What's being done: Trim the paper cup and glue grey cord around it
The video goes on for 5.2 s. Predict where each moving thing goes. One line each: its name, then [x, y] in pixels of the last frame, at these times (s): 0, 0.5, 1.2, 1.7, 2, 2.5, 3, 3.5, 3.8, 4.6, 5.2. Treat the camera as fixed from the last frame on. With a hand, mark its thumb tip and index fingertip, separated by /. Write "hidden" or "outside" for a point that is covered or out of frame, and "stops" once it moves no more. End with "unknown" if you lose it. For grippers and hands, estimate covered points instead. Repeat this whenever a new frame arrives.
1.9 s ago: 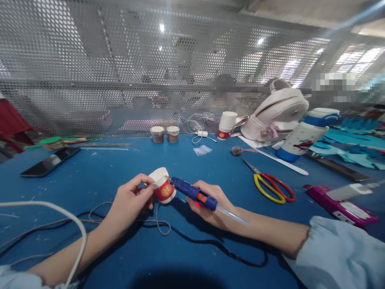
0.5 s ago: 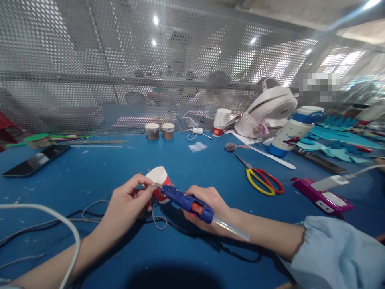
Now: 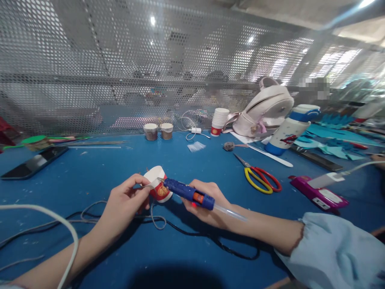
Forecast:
red and white paper cup: [158, 185] [158, 185] [159, 185] [157, 185] [154, 183] [153, 178] [155, 182] [160, 190] [159, 191] [160, 192] [162, 196]
blue hot glue gun: [189, 193] [189, 194] [191, 189] [191, 172] [190, 173] [194, 174] stops
grey cord: [152, 210] [152, 210] [151, 211] [150, 211] [150, 210] [153, 212] [161, 213] [165, 220] [165, 220] [163, 199] [164, 199]
left hand: [154, 184]/[150, 189] [152, 185]/[149, 189] [150, 185]/[148, 190] [147, 186]/[145, 187] [148, 188]/[147, 191] [152, 191]/[155, 192] [155, 196]/[158, 198] [158, 199]/[158, 205] [158, 198]/[157, 205] [155, 199]/[156, 205] [156, 198]/[161, 204]
right hand: [184, 202]/[187, 201] [184, 202]/[187, 202] [184, 196]/[190, 199] [186, 178]/[191, 183] [190, 184]/[193, 178] [159, 218]/[162, 202] [157, 203]/[165, 202] [169, 196]/[172, 200] [169, 195]/[172, 200] [172, 189]/[174, 194] [173, 190]/[174, 194]

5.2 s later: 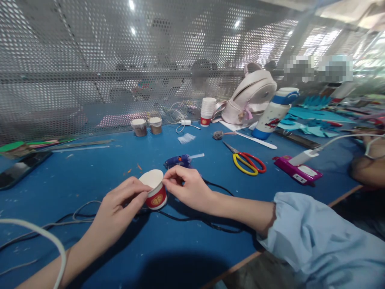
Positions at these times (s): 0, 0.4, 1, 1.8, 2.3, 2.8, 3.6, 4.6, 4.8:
red and white paper cup: [153, 189] [153, 189] [154, 182] [147, 179] [151, 181] [152, 182] [150, 179] [147, 177] [147, 177]
blue hot glue gun: [179, 161] [179, 161] [179, 161] [179, 161] [183, 166] [181, 164] [185, 166] [179, 193] [178, 198]
grey cord: [155, 191] [155, 192] [155, 209] [155, 208] [153, 208] [154, 208] [153, 209] [150, 208] [149, 209]
left hand: [147, 191]/[153, 196] [147, 191]/[153, 198] [143, 188]/[151, 190] [142, 187]/[142, 188] [145, 188]/[144, 188] [146, 187]/[146, 195] [145, 185]/[145, 189] stops
right hand: [164, 181]/[165, 185] [164, 181]/[160, 181] [162, 190]/[159, 194] [175, 191]/[164, 185] [201, 165]/[191, 161] [184, 176]/[184, 171] [182, 175]/[184, 172] [177, 200]/[180, 195] [177, 203]/[178, 196]

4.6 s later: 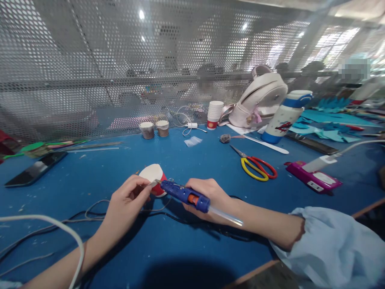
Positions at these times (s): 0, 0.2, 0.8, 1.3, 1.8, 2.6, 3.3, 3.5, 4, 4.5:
blue hot glue gun: [185, 196] [184, 201] [184, 199] [185, 201] [187, 195] [190, 185] [189, 185] [186, 195] [189, 181] [190, 166]
left hand: [154, 185]/[153, 190] [153, 186]/[153, 191] [154, 185]/[154, 191] [154, 186]/[153, 189] [153, 187]/[150, 191] [150, 187]/[147, 192] stops
right hand: [183, 204]/[186, 198] [183, 207]/[185, 200] [185, 203]/[186, 198] [184, 203]/[187, 199] [185, 202]/[188, 195] [187, 193]/[193, 193] [184, 192]/[191, 194] [184, 203]/[188, 201] [186, 190]/[191, 192] [187, 171]/[191, 174]

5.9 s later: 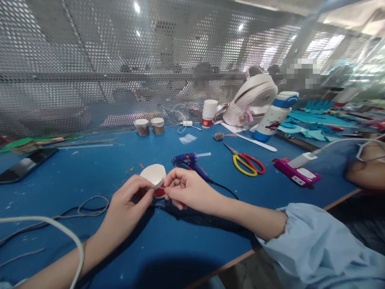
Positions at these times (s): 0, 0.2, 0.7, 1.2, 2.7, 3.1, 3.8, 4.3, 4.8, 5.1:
grey cord: [158, 203] [158, 202] [160, 191] [160, 189] [157, 193] [160, 190] [154, 210] [158, 207] stops
left hand: [154, 189]/[155, 193] [155, 189]/[156, 193] [156, 191]/[159, 195] [154, 192]/[157, 195] [144, 186]/[156, 193] [156, 194]/[162, 188] [148, 184]/[148, 185] [155, 186]/[156, 191] [157, 190]/[158, 194] [157, 190]/[158, 195]
right hand: [162, 194]/[167, 188] [165, 190]/[168, 190] [168, 184]/[169, 189] [170, 181]/[169, 186] [170, 185]/[165, 187] [167, 186]/[164, 188] [184, 177]/[184, 182] [161, 189]/[163, 188] [170, 187]/[169, 192] [166, 188]/[169, 189]

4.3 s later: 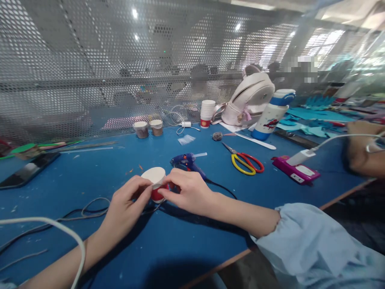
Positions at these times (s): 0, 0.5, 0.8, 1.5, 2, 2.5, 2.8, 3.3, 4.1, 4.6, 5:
red and white paper cup: [155, 183] [156, 185] [156, 185] [156, 185] [155, 184] [152, 181] [151, 180] [151, 179] [146, 176] stops
blue hot glue gun: [186, 162] [186, 162] [186, 162] [186, 162] [186, 162] [186, 162] [186, 162] [182, 164] [166, 191] [168, 194] [168, 195]
grey cord: [156, 207] [156, 208] [156, 209] [155, 209] [156, 209] [153, 209] [153, 209] [151, 209] stops
left hand: [153, 187]/[154, 192] [155, 190]/[156, 195] [154, 191]/[157, 196] [155, 191]/[157, 198] [153, 193]/[157, 199] [148, 189]/[151, 189] [148, 187]/[150, 188] [146, 182]/[146, 182] stops
right hand: [159, 190]/[161, 189] [167, 187]/[167, 193] [164, 189]/[167, 190] [168, 188]/[168, 193] [168, 188]/[167, 193] [178, 177]/[175, 181] [220, 133]/[218, 128] [181, 170]/[182, 172] [173, 199]/[174, 192] stops

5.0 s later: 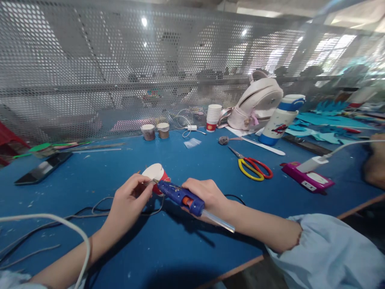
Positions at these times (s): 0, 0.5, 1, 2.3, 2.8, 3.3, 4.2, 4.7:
blue hot glue gun: [181, 197] [184, 194] [185, 194] [188, 190] [188, 191] [189, 191] [195, 180] [196, 181]
right hand: [182, 204]/[180, 195] [181, 201]/[183, 195] [180, 202]/[182, 196] [181, 198]/[184, 195] [181, 198]/[184, 195] [180, 198]/[184, 195] [181, 186]/[189, 189] [182, 188]/[189, 190]

